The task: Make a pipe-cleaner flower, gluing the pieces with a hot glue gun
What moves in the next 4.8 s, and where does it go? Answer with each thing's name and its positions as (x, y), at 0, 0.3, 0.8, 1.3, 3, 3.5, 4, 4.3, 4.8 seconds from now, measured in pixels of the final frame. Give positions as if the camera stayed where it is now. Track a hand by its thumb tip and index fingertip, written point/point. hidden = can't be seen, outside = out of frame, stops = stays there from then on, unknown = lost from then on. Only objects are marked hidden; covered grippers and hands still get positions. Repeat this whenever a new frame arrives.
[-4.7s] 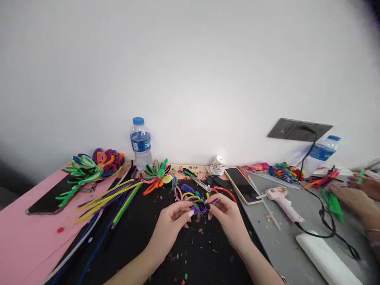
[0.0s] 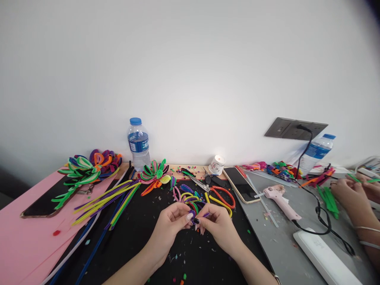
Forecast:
purple pipe cleaner: (196, 219) (195, 219) (199, 220) (200, 220) (193, 197) (182, 185) (186, 184) (184, 186) (190, 191)
pink hot glue gun: (278, 198) (278, 198) (278, 198) (278, 198) (278, 198) (274, 190) (270, 180) (222, 196) (217, 203)
left hand: (193, 214)/(191, 213) (192, 212)/(190, 212) (195, 218)/(193, 211) (195, 220)/(195, 218) (190, 207)/(187, 205) (181, 193)/(176, 192) (182, 194)/(180, 191) (181, 196)/(178, 191) (184, 202)/(182, 197)
right hand: (195, 219)/(199, 223) (196, 216)/(200, 221) (202, 206)/(206, 214) (203, 205)/(206, 214) (253, 195)/(251, 188) unknown

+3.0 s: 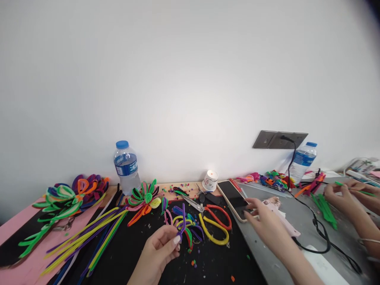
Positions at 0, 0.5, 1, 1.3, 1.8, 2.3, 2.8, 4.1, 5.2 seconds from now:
purple pipe cleaner: (183, 223) (172, 209) (177, 207) (175, 210) (181, 215) (182, 218) (181, 217) (182, 216) (180, 220)
pink hot glue gun: (277, 213) (270, 206) (260, 197) (214, 219) (210, 227) (209, 227) (209, 228) (209, 227) (211, 224)
left hand: (181, 237)/(177, 234) (171, 219)/(167, 217) (173, 220)/(170, 216) (171, 222)/(168, 216) (175, 230)/(173, 223) (176, 230)/(174, 222) stops

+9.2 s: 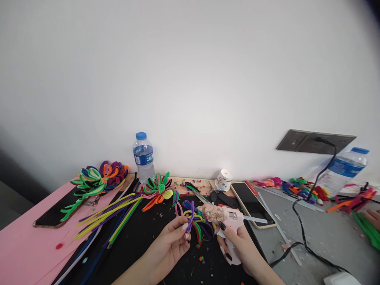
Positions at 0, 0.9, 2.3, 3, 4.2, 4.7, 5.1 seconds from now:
pink hot glue gun: (227, 222) (223, 227) (222, 230) (223, 228) (233, 216) (286, 215) (299, 216)
right hand: (222, 225)/(220, 232) (217, 231)/(212, 232) (218, 235)/(213, 238) (218, 232)/(215, 236) (227, 216)/(224, 224) (284, 218)/(287, 222) (303, 222)/(300, 221)

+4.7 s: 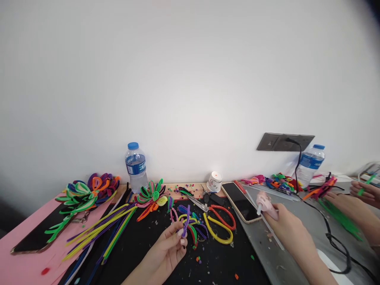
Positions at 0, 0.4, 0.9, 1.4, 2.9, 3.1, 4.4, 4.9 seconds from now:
purple pipe cleaner: (186, 222) (188, 222) (193, 230) (195, 228) (188, 236) (191, 229) (197, 234) (196, 235)
pink hot glue gun: (267, 207) (278, 207) (275, 210) stops
left hand: (183, 232)/(181, 226) (185, 232)/(183, 228) (191, 238)/(187, 238) (186, 231)/(184, 230) (180, 226)/(180, 221) (183, 227)/(183, 221) (193, 240)/(191, 237) (192, 237)/(190, 234)
right hand: (266, 210)/(269, 214) (282, 212)/(280, 212) (199, 211)/(194, 214) (202, 219)/(205, 221) (193, 230)/(198, 237) (198, 220)/(203, 225) (201, 219)/(206, 221) (202, 219)/(206, 222)

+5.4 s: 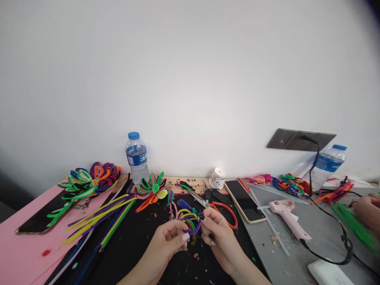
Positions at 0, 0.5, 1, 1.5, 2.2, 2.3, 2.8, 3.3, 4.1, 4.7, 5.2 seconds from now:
left hand: (190, 234)/(188, 232) (189, 231)/(186, 230) (189, 232)/(186, 231) (191, 234)/(189, 229) (192, 243)/(190, 238) (192, 244)/(190, 237) (192, 241)/(190, 236) (192, 240)/(189, 235) (188, 228)/(184, 228) (186, 225)/(183, 226) (188, 232)/(187, 229)
right hand: (202, 216)/(207, 222) (203, 217)/(206, 223) (201, 219)/(205, 226) (200, 218)/(204, 223) (199, 219)/(203, 225) (199, 219)/(203, 225) (201, 217)/(205, 220) (200, 218)/(205, 221) (200, 219)/(206, 225) (197, 224)/(203, 230) (202, 215)/(206, 221)

